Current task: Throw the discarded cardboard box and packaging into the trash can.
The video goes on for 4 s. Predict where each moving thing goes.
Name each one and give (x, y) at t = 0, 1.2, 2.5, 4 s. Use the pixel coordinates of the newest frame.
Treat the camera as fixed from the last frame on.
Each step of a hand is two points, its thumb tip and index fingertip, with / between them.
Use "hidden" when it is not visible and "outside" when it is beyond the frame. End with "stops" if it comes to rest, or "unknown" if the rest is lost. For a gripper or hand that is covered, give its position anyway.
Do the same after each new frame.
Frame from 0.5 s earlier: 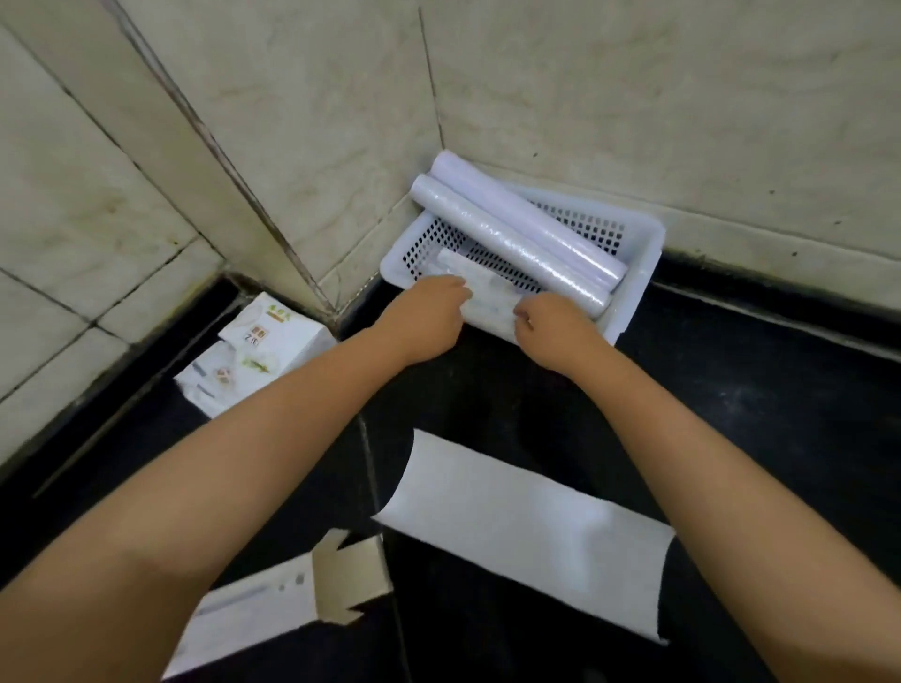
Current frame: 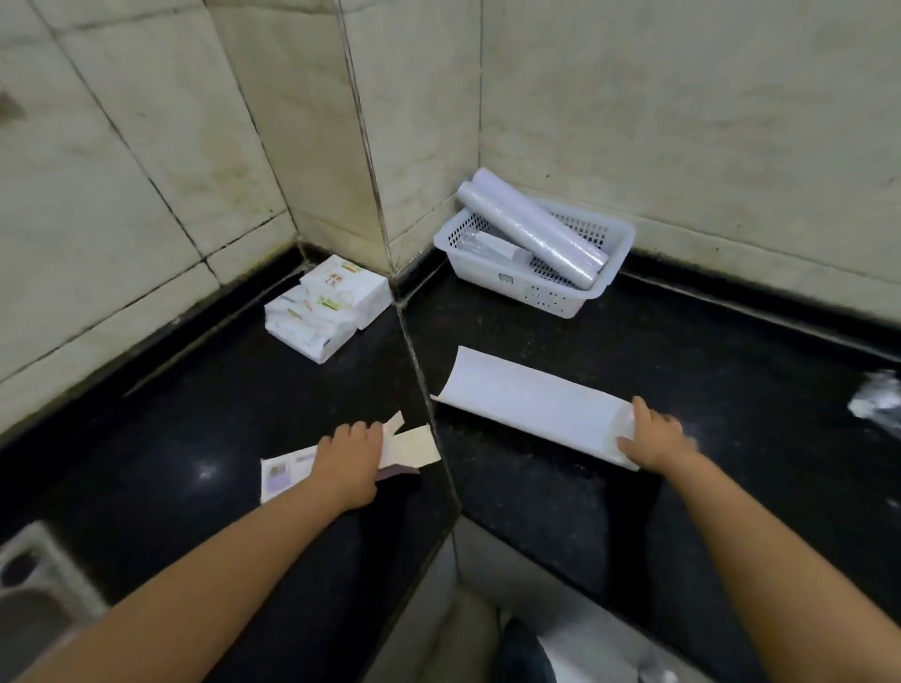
open white and purple cardboard box: (345, 462) (883, 407) outside hidden
curved white paper sheet: (538, 404) outside outside hidden
clear plastic wrapper: (877, 400) outside outside hidden
left hand: (387, 480)/(376, 425) (881, 437)/(837, 386) outside unknown
right hand: (618, 438)/(638, 402) outside outside unknown

